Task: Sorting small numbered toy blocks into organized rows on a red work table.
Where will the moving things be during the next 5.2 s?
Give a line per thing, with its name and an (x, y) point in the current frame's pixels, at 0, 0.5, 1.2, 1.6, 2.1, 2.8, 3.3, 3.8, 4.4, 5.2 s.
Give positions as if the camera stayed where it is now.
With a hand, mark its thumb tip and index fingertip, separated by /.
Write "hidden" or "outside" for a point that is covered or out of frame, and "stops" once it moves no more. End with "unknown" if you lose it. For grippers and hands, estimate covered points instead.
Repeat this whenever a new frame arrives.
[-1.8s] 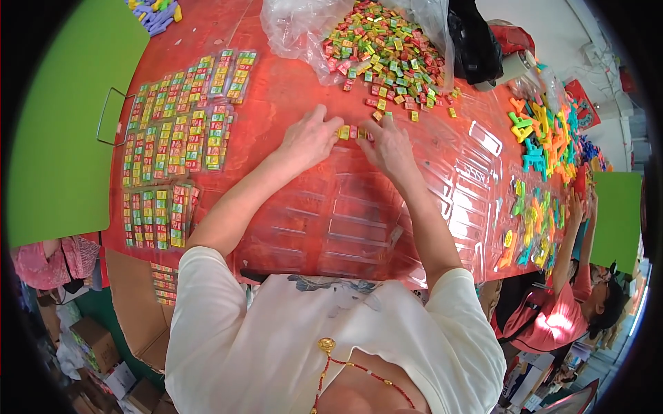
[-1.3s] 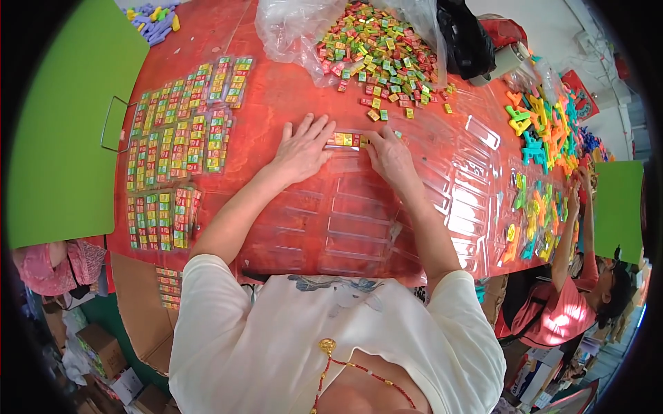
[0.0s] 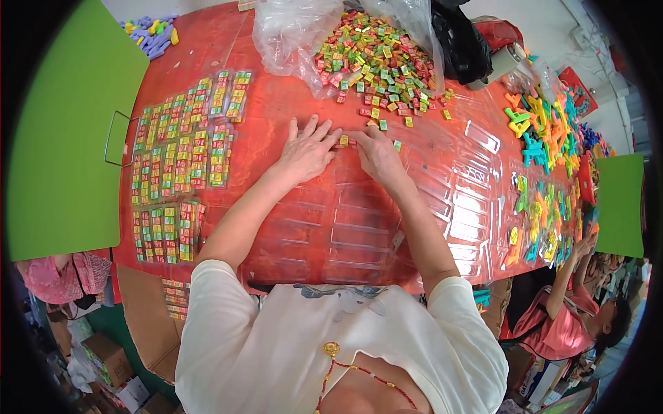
clear plastic tray for blocks: (337, 142) (319, 138) (195, 107) (158, 108) (147, 124) hidden hidden hidden hidden hidden
left hand: (330, 156)/(337, 130) (320, 147)/(330, 127) (202, 115)/(195, 97) (164, 110)/(157, 99) (157, 125)/(153, 115) (291, 98)/(300, 75) (322, 137)/(336, 118) (315, 127)/(325, 111) (313, 137)/(308, 128) (322, 118)/(329, 107)
right hand: (362, 146)/(351, 132) (367, 149)/(362, 139) (377, 160)/(373, 149) (387, 171)/(384, 155) (391, 178)/(388, 164) (370, 104)/(378, 88) (367, 129)/(363, 114) (355, 127)/(356, 120) (345, 147)/(348, 137) (352, 151)/(354, 140)

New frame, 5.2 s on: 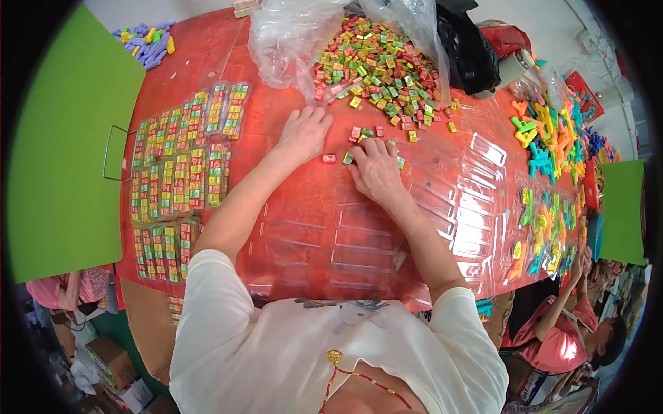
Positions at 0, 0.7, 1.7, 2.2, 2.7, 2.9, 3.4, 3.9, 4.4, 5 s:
red number block: hidden hidden (301, 161) (301, 161) (304, 158) (304, 157) (304, 157) (304, 157) (307, 155) (314, 188)
green number block: hidden (312, 159) (312, 159) (312, 159) (312, 159) (312, 159) (312, 159) (312, 159) (313, 154) (322, 188)
red number block: hidden hidden (328, 159) (328, 159) (321, 153) (321, 153) (321, 153) (321, 153) (326, 167) (332, 184)
green number block: hidden hidden hidden hidden (340, 158) (339, 154) (328, 152) (328, 150) (333, 165) (340, 185)
left hand: (321, 130)/(328, 118) (284, 172)/(284, 147) (278, 164)/(274, 143) (296, 175)/(294, 147) (304, 168)/(301, 145) (295, 172)/(290, 143) (291, 164)/(283, 158) (293, 170)/(290, 144) (302, 162)/(302, 150) (308, 196)/(307, 166)
right hand: (352, 165)/(354, 153) (309, 166)/(307, 154) (327, 164)/(323, 147) (335, 165)/(338, 153) (349, 162)/(352, 149) (345, 161)/(349, 151) (358, 182)/(358, 167) (323, 176)/(324, 162) (320, 161)/(319, 148) (345, 187)/(340, 170)

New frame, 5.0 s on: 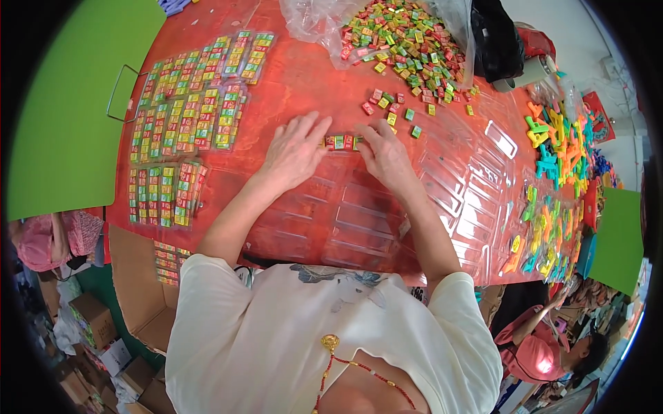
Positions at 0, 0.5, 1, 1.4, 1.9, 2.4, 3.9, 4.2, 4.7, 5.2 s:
clear plastic tray for blocks: (335, 144) (321, 144) (340, 128) (338, 127) (336, 124) (334, 123) (333, 117) (332, 114) (296, 73) (181, 67)
left hand: (322, 150)/(326, 119) (332, 173)/(333, 132) (339, 154)/(346, 120) (340, 139)/(346, 120) (338, 134)/(342, 117) (338, 134)/(342, 118) (314, 95)/(315, 76) (324, 129)/(328, 102) (299, 85)/(299, 59) (192, 67)/(185, 71)
right hand: (361, 146)/(358, 128) (354, 151)/(345, 137) (389, 132)/(394, 127) (381, 125)/(389, 122) (373, 120)/(377, 115) (354, 123)/(357, 118) (375, 110)/(372, 98) (372, 111)/(370, 98) (375, 118)/(372, 105) (377, 121)/(375, 111)

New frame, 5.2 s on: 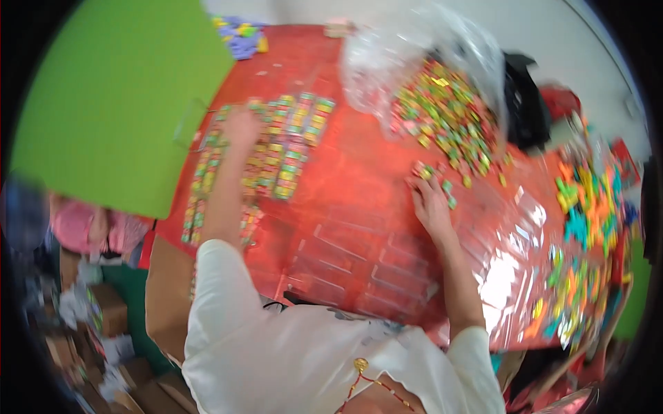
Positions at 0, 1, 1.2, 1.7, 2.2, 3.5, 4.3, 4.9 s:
left hand: (255, 119)/(248, 121) (386, 170)/(389, 165) (380, 184)/(388, 177) (386, 196)/(389, 181) (398, 196)/(401, 183) (399, 190)/(403, 171) (390, 193)/(397, 167) (376, 191)/(378, 178)
right hand: (416, 192)/(414, 182) (417, 182)/(418, 174) (416, 187)/(415, 180) (407, 180)/(410, 174) (419, 189)/(422, 181) (421, 193)/(425, 186) (422, 181)/(426, 178) (400, 194)/(402, 178)

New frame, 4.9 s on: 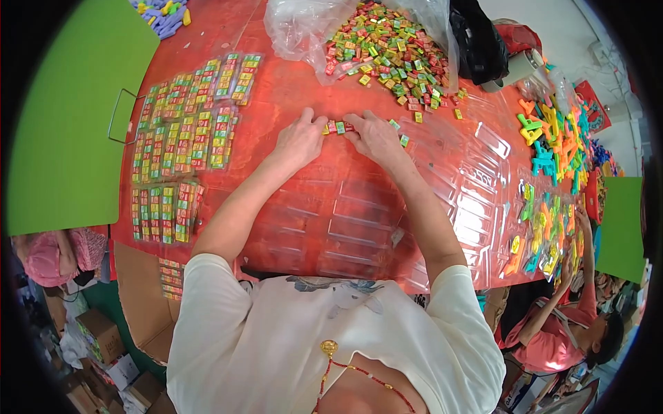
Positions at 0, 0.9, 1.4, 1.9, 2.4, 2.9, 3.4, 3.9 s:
clear plastic tray for blocks: hidden (295, 178) (305, 129) (310, 126) (297, 116) stops
green number block: (394, 125) (394, 125) (394, 125) (394, 125) (394, 125) (394, 125) (358, 135) (329, 143)
green number block: (404, 140) (404, 140) (404, 140) (404, 140) (405, 138) (406, 136) (397, 137) (383, 144)
left hand: (321, 138)/(321, 124) (280, 171)/(284, 144) (282, 139)/(280, 112) (307, 138)/(306, 104) (307, 133)/(307, 106) (347, 153)/(352, 134) (354, 159)/(356, 134) (323, 151)/(324, 138)
right hand: (348, 137)/(348, 120) (325, 181)/(326, 158) (339, 136)/(340, 116) (339, 137)/(337, 123) (387, 128)/(390, 125) (394, 154)/(397, 143) (396, 152)/(398, 139) (370, 187)/(371, 177)

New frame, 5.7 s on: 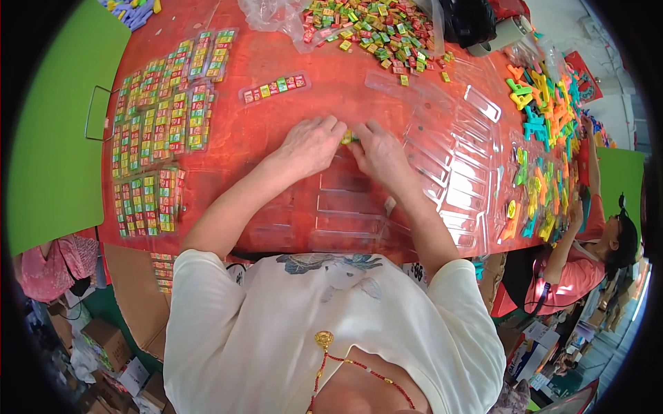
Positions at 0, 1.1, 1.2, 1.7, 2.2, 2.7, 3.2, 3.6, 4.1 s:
yellow number block: (347, 137) (329, 116) stops
green number block: (354, 136) (338, 116) stops
left hand: (333, 144)/(334, 133) (331, 103)/(332, 76) (323, 72)/(326, 51) (314, 63)/(321, 50) (321, 84)/(317, 78) (313, 96)/(315, 79) (308, 88)/(308, 75) (305, 88)/(303, 75) (296, 94)/(298, 77)
right hand: (354, 145)/(357, 136) (351, 45)/(359, 27) (343, 50)/(348, 34) (355, 81)/(351, 61) (359, 80)/(362, 70) (339, 85)/(342, 74) (329, 79)/(330, 72) (324, 90)/(329, 80) (326, 95)/(330, 81)

